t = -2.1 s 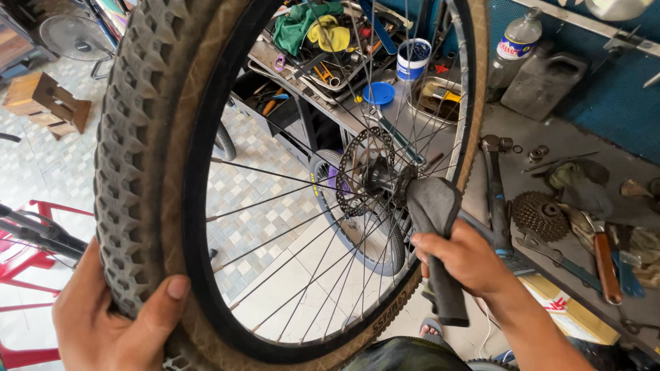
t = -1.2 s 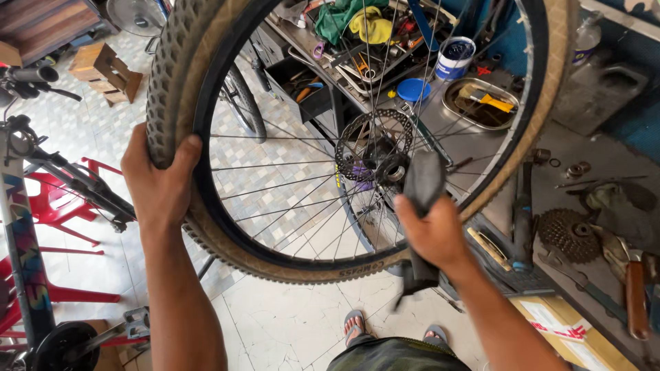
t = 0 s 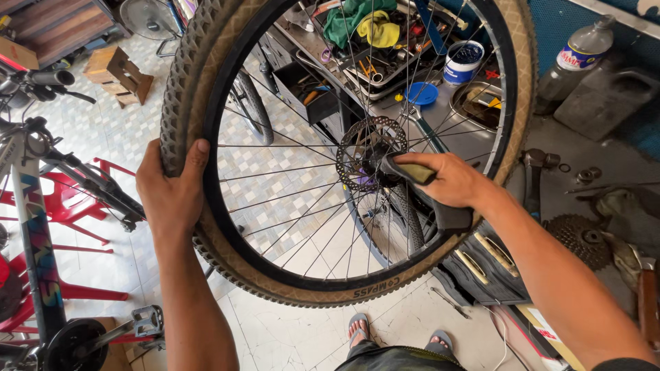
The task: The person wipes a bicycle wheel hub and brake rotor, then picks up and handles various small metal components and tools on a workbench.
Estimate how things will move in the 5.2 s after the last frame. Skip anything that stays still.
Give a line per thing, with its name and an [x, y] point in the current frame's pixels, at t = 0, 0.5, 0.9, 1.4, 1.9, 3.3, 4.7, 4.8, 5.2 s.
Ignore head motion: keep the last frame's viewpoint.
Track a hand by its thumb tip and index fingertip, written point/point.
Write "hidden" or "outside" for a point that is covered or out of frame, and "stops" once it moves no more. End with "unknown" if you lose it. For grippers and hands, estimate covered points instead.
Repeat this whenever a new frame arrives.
gray and olive cleaning rag: [425, 180] [401, 215] [405, 202] [412, 174] [377, 182] [397, 200] [410, 216] [416, 222] [453, 258]
left hand: [205, 140]/[185, 147] [204, 148]/[182, 158] [204, 147]/[186, 162] [203, 153]/[187, 162] [206, 154]/[191, 165] [203, 156]/[178, 161] [204, 164]/[181, 169] [207, 166]/[181, 167] [202, 169]/[178, 170]
right hand: [415, 185]/[395, 163] [383, 226]/[396, 189] [400, 207]/[399, 174] [417, 190]/[408, 155] [398, 205]/[381, 170] [390, 205]/[396, 186] [399, 233]/[405, 185] [395, 231]/[403, 191] [456, 221]/[448, 241]

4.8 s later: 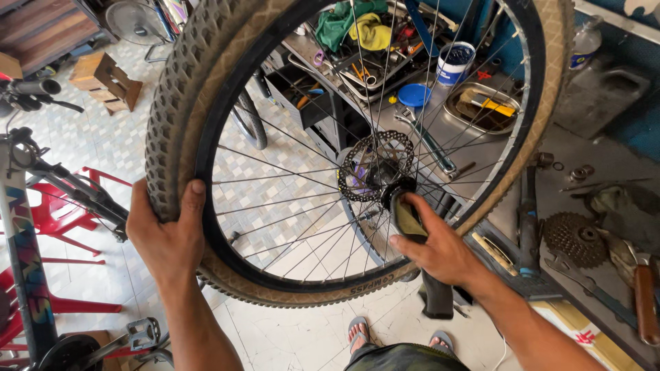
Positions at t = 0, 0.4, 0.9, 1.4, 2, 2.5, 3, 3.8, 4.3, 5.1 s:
bicycle wheel with tan-wall tire and brake rotor: [371, 155] [371, 155] [366, 156] [363, 156] [367, 155] [366, 156] [363, 154] [366, 155] [363, 157] [357, 160]
gray and olive cleaning rag: [415, 227] [453, 262] [410, 213] [420, 256] [407, 213] [463, 270] [422, 190] [377, 194] [385, 192] [383, 210]
left hand: [201, 179]/[174, 180] [197, 182]/[171, 183] [193, 178]/[167, 178] [195, 177]/[168, 182] [198, 171]/[174, 175] [203, 166]/[176, 168] [197, 164]/[174, 171] [205, 170]/[179, 172] [204, 174]/[183, 182] [198, 174]/[179, 183]
right hand: [394, 237]/[400, 196] [454, 225]/[447, 246] [430, 235]/[408, 196] [407, 215]/[403, 215] [418, 222]/[419, 209] [439, 213]/[443, 235] [433, 202]/[425, 170] [368, 212]/[396, 173] [400, 212]/[395, 181] [403, 225]/[384, 207]

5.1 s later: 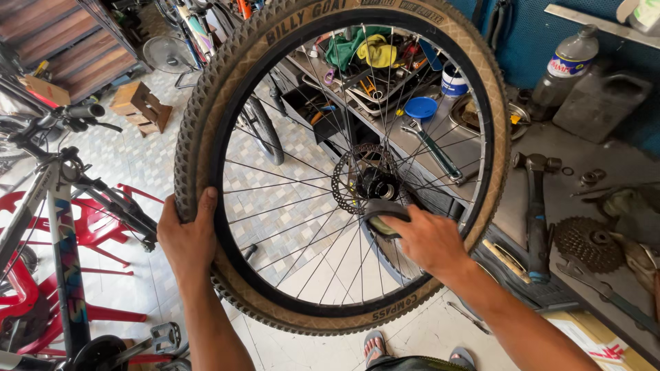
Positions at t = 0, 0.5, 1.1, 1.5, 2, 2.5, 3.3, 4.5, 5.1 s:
gray and olive cleaning rag: [386, 220] [373, 234] [373, 224] [384, 226] [406, 220] [404, 208] [393, 177] [402, 143] [373, 177]
right hand: [405, 234]/[386, 217] [393, 249]/[372, 225] [387, 244]/[374, 221] [400, 247]/[387, 220] [414, 234]/[410, 202] [415, 225]/[411, 192] [412, 201]/[394, 167] [422, 157]/[393, 142] [401, 176]/[369, 164]

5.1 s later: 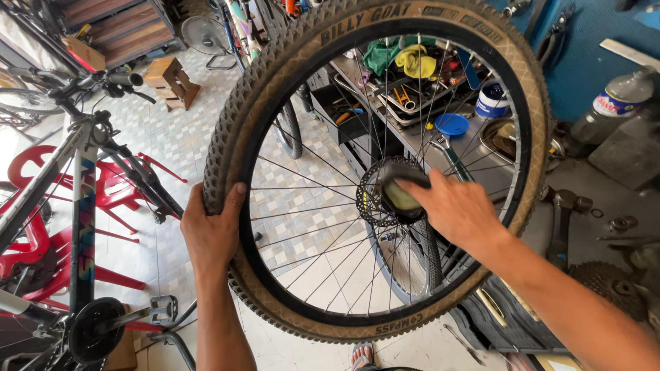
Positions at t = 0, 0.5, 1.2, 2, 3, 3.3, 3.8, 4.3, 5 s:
gray and olive cleaning rag: [402, 191] [382, 99] [372, 146] [419, 185] [323, 217] [356, 214] [319, 245] [448, 225] [417, 220]
right hand: [431, 194]/[400, 177] [412, 116]/[376, 83] [399, 144]/[367, 139] [444, 174]/[403, 182] [304, 185]/[309, 180] [346, 212]/[349, 204] [308, 217]/[308, 208] [444, 195]/[447, 188] [417, 230]/[416, 212]

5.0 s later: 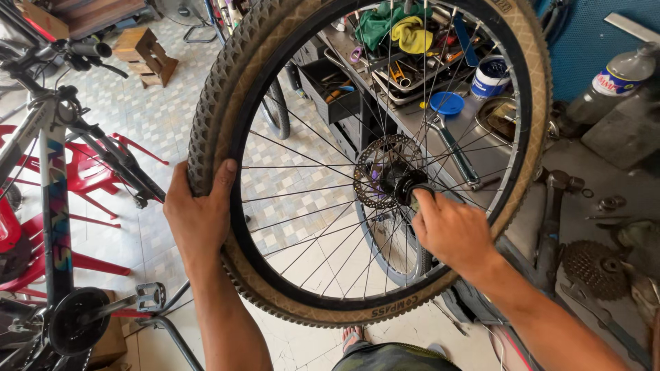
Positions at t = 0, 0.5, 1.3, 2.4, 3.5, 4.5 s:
bicycle wheel with tan-wall tire and brake rotor: [385, 165] [380, 165] [399, 161] [375, 172] [419, 178] [410, 174]
gray and olive cleaning rag: [421, 199] [472, 255] [544, 250] [551, 211] [449, 208] [445, 225]
left hand: [230, 161]/[204, 162] [227, 166]/[205, 171] [213, 177]/[206, 172] [189, 144]/[193, 148] [256, 131]/[223, 97] [251, 126]/[217, 96]
right hand: [421, 208]/[420, 191] [470, 216]/[455, 203] [603, 218]/[570, 214] [563, 182]/[551, 172] [459, 222]/[441, 196] [439, 236]/[431, 203]

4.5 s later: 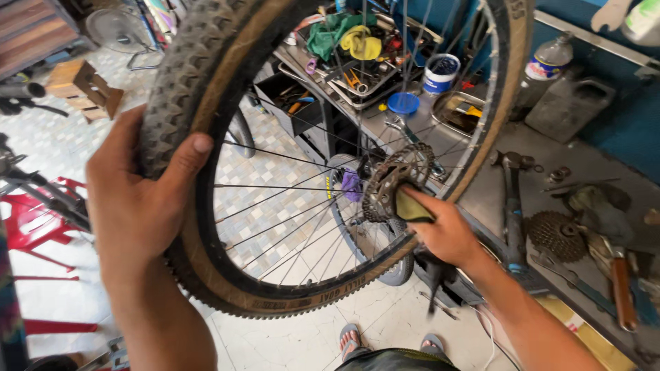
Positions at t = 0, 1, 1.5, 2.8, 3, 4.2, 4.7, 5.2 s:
bicycle wheel with tan-wall tire and brake rotor: [371, 165] [353, 171] [348, 172] [287, 223] [280, 222] [268, 228] [272, 214] [273, 219]
gray and olive cleaning rag: [415, 211] [534, 214] [641, 253] hidden hidden hidden hidden hidden
right hand: [411, 223]/[400, 193] [522, 225]/[535, 190] [424, 248]/[429, 217] [319, 221]/[324, 216] [317, 216]/[320, 209] [422, 108]/[419, 83] unknown

